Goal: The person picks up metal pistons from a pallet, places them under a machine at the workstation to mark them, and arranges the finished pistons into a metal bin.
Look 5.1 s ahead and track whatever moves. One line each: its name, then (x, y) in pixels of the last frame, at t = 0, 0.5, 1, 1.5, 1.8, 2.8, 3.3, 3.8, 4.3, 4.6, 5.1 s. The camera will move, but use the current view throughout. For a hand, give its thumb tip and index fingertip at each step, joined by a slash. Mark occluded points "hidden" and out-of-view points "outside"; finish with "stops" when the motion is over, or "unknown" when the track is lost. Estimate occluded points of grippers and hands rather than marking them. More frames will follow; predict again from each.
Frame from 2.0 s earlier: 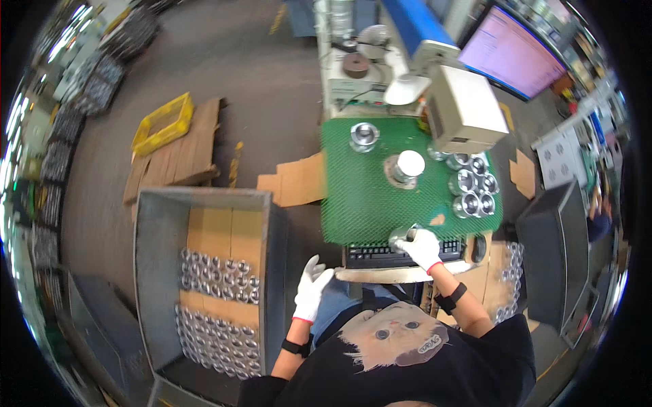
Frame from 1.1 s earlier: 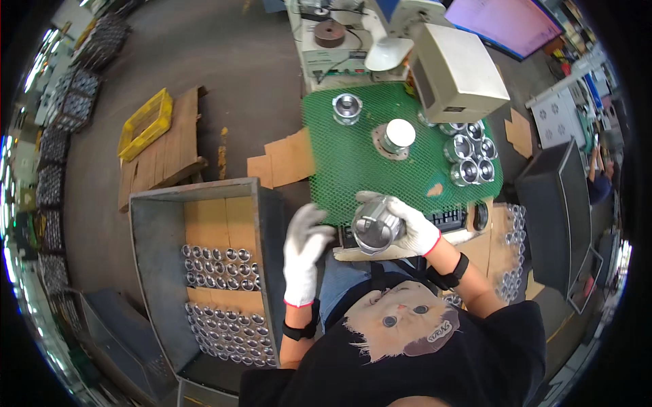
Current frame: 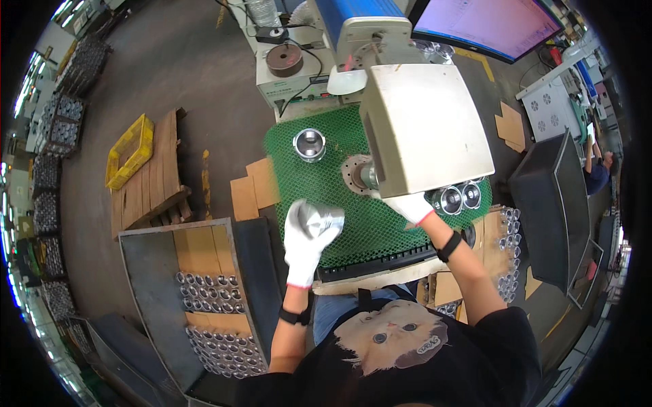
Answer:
silver metal piston: (319, 220) (288, 301) (292, 297) (260, 278) (318, 290) (302, 178) stops
silver metal piston: (370, 176) (359, 167) (360, 175) stops
silver metal piston: (448, 200) (448, 200) (448, 200) (448, 200) (448, 200) (448, 200) (446, 199) (388, 266) (254, 315) (320, 291) (387, 257)
left hand: (337, 227)/(302, 202) (298, 300)/(275, 288) (304, 295)/(283, 285) (289, 279)/(244, 254) (319, 285)/(300, 259) (300, 293)/(290, 282) (355, 268)/(343, 251) (301, 297)/(286, 285) (286, 320)/(242, 291) (314, 302)/(296, 270) (367, 204)/(346, 168)
right hand: (373, 195)/(379, 158) (361, 183)/(355, 155) (352, 176)/(355, 165) (365, 262)/(366, 250) (338, 296)/(327, 278) (309, 197)/(307, 191) (437, 205)/(443, 206) (391, 254)/(391, 257) (301, 300)/(287, 284) (335, 284)/(310, 256) (400, 237)/(377, 235)

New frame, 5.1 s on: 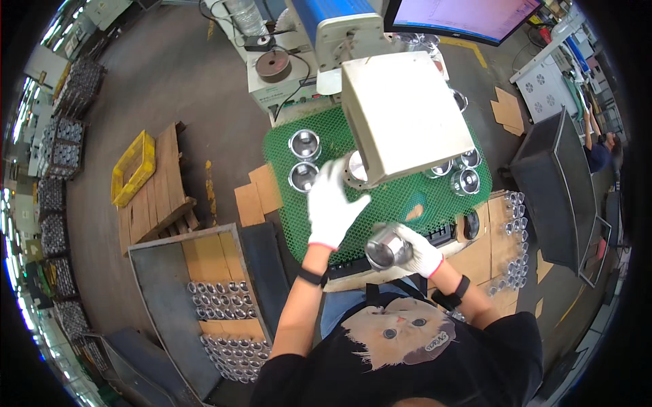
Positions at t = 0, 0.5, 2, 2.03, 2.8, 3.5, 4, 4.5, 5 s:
silver metal piston: (359, 166) (337, 191) (270, 284) (266, 284) (326, 264) (311, 209) stops
silver metal piston: (387, 248) hidden (359, 172) stops
silver metal piston: (439, 168) (439, 168) (439, 168) (439, 168) (439, 168) (439, 168) (419, 213) (303, 295) (416, 251)
left hand: (364, 198)/(339, 165) (353, 200)/(319, 177) (298, 283)/(249, 262) (295, 282)/(241, 260) (319, 289)/(301, 271) (354, 271)/(340, 253) (321, 281)/(310, 269) (274, 297)/(289, 269) (386, 222)/(373, 204)
right hand: (399, 227)/(376, 228) (385, 192)/(394, 167) (363, 247)/(366, 228) (362, 250)/(365, 232) (325, 265)/(328, 256) (410, 201)/(408, 188) (417, 225)/(419, 221) (317, 288)/(306, 272) (428, 233)/(413, 232)

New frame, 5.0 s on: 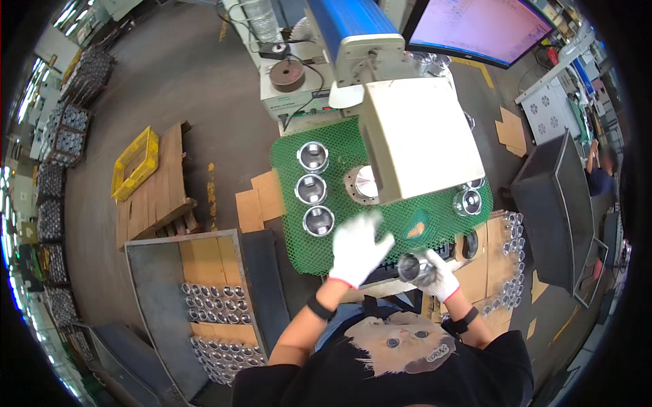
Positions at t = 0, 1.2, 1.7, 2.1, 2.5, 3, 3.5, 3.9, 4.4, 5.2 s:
silver metal piston: (367, 182) (298, 303) (290, 296) (274, 320) (267, 331) (308, 308) (351, 248) (347, 237) stops
silver metal piston: (416, 269) (364, 183) (358, 184) (360, 187) (367, 185) stops
silver metal piston: (468, 202) (468, 202) (468, 202) (468, 202) (468, 202) (468, 202) (468, 202) (468, 202) (462, 209) (296, 307)
left hand: (389, 239)/(377, 221) (315, 305)/(283, 288) (318, 295)/(277, 270) (305, 315)/(264, 286) (295, 325)/(258, 294) (321, 310)/(302, 275) (320, 270)/(327, 265) (332, 276)/(333, 272) (335, 278)/(335, 271) (299, 316)/(299, 289)
right hand: (428, 251)/(413, 250) (363, 199)/(357, 171) (355, 187)/(352, 175) (361, 201)/(362, 177) (383, 250)/(386, 230) (350, 305)/(347, 281) (358, 243)/(357, 232) (373, 234)/(376, 220) (451, 208)/(456, 209) (336, 293)/(312, 282)

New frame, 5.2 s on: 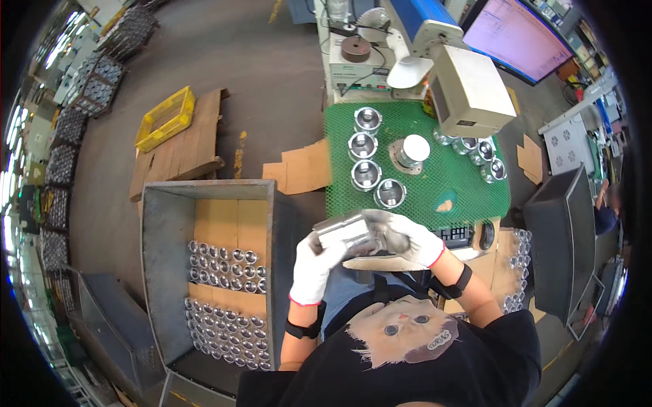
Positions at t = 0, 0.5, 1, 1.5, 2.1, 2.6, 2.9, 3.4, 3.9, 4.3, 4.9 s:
silver metal piston: (414, 151) (414, 151) hidden hidden (381, 170) (330, 256) (325, 263) (331, 245) (391, 257) (385, 221) (369, 205)
silver metal piston: (344, 235) (430, 202) (430, 221) (456, 202) (426, 172) (406, 154) (405, 151) (412, 149) stops
left hand: (347, 244)/(346, 223) (347, 188)/(340, 180) (412, 195)/(421, 199) (425, 175)/(414, 167) (396, 183)/(371, 150) (341, 264)/(314, 242) (341, 270)/(309, 247) (348, 255)/(312, 219) (378, 240)/(396, 244) (367, 218)/(387, 223) (347, 211)/(360, 217)
right hand: (388, 224)/(361, 217) (448, 182)/(417, 179) (434, 231)/(425, 194) (471, 188)/(449, 182) (440, 179)/(443, 168) (401, 168)/(402, 143) (398, 154)/(399, 141) (410, 185)/(415, 162) (401, 249)/(396, 237) (395, 223)/(400, 212) (377, 199)/(375, 177)

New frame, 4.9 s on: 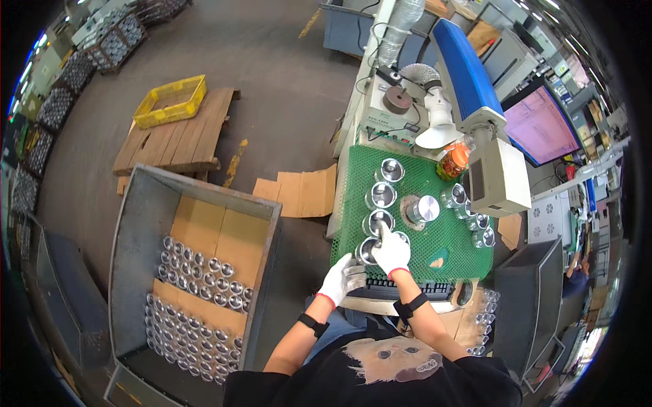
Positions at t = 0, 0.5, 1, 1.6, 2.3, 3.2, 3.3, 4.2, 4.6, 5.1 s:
silver metal piston: (390, 171) (386, 172) (354, 190) (212, 387) (211, 326) (247, 274) (249, 270) (269, 275) (272, 284) (260, 277)
silver metal piston: (382, 195) (371, 208) (361, 220) (237, 385) (218, 322) hidden hidden (269, 263) (270, 268) (271, 275)
silver metal piston: (379, 223) (385, 269) (411, 287) (273, 301) (197, 238) (176, 228) (176, 228) (176, 228) (176, 228) hidden
silver metal piston: (398, 242) (408, 271) (432, 290) (300, 283) (208, 225) (187, 219) (191, 222) (193, 240) stops
silver metal piston: (369, 251) (390, 294) (412, 313) (296, 321) (209, 244) (183, 235) stops
left hand: (349, 254)/(357, 260) (387, 197)/(389, 193) (360, 216)/(364, 211) (231, 385)/(225, 378) (219, 326)/(217, 318) (245, 277)/(244, 274) (246, 272)/(245, 269) (269, 267)/(266, 265) (268, 278)/(267, 276) (259, 287)/(255, 279)
right hand: (378, 247)/(381, 226) (393, 287)/(392, 279) (415, 307)/(414, 296) (301, 309)/(292, 301) (210, 240)/(208, 238) (188, 231)/(183, 223) (191, 234)/(186, 224) (268, 263)/(269, 259) (273, 278)/(276, 275) (271, 280)/(274, 278)

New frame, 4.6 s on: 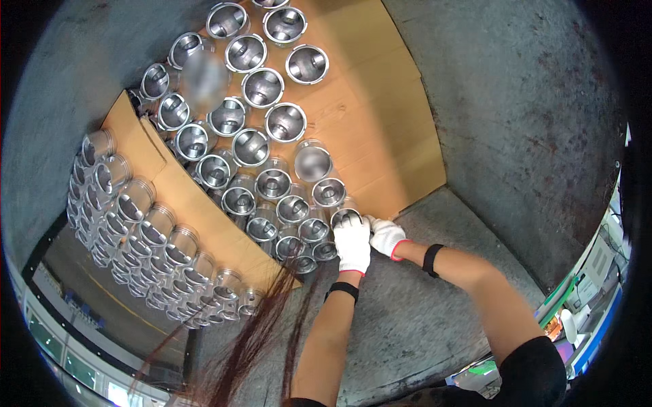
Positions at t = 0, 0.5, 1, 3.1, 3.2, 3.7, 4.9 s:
silver metal piston: (345, 220) (346, 210) (357, 200) hidden hidden hidden hidden
silver metal piston: (381, 223) (370, 227) (361, 231) hidden hidden hidden hidden
left hand: (362, 228)/(360, 219) (355, 256)/(359, 236) (266, 404)/(253, 389) (243, 359)/(242, 351) (243, 352)/(242, 343) (254, 341)/(245, 331) unknown
right hand: (367, 231)/(366, 220) (360, 229)/(362, 224) (361, 211)/(366, 198) (325, 383)/(340, 373) (322, 381)/(336, 373) (344, 397)/(345, 384) (444, 388)/(440, 385)

